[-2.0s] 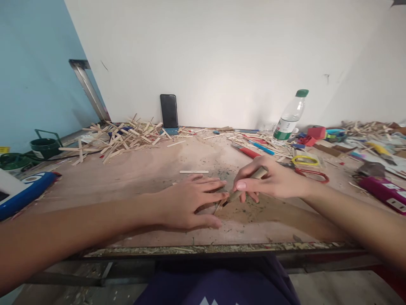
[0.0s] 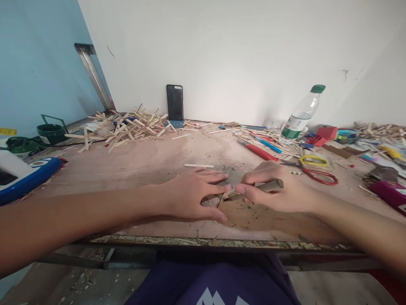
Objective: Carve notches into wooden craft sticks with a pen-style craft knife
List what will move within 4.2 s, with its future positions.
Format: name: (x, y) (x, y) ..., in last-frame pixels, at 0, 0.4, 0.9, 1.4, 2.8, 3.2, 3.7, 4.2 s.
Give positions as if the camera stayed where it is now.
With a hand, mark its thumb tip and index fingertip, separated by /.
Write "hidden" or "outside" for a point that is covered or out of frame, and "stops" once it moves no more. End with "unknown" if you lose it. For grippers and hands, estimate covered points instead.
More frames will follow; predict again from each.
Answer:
right hand: (233, 191)/(255, 203) (232, 194)/(256, 202) (232, 188)/(257, 203) (232, 200)/(255, 211) (231, 211)/(236, 209) (233, 199)/(250, 205) (233, 189)/(255, 204) (238, 197)/(255, 211)

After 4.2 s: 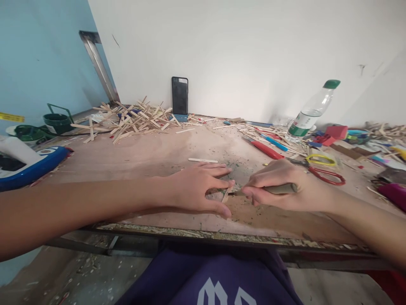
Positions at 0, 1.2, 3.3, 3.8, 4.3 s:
pen-style craft knife: (266, 190) (264, 188) hidden (280, 163) (273, 166)
left hand: (231, 220)/(236, 184) (230, 220)/(235, 185) (222, 199)/(228, 186) unknown

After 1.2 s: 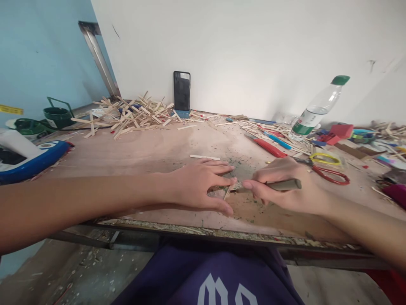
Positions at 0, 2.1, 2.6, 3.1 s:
pen-style craft knife: (268, 186) hidden (285, 161) (277, 164)
left hand: (232, 218)/(237, 183) (224, 197)/(230, 184) unknown

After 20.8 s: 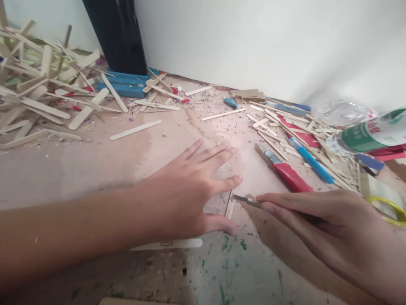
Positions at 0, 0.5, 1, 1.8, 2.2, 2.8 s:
pen-style craft knife: (295, 215) (292, 215) (290, 205) (297, 206) (295, 205) (289, 205)
narrow notched wooden craft stick: (230, 205) (229, 210) (225, 209) (228, 210) (233, 194) (233, 195)
left hand: (235, 230)/(238, 180) (221, 192)/(238, 186) (215, 189)/(234, 188) (215, 185)/(224, 189) (209, 177)/(217, 190) (214, 199)/(217, 196)
right hand: (268, 203)/(249, 212) (265, 209)/(248, 208) (257, 199)/(246, 211) (265, 204)/(257, 212) (265, 201)/(253, 209) (262, 201)/(252, 205)

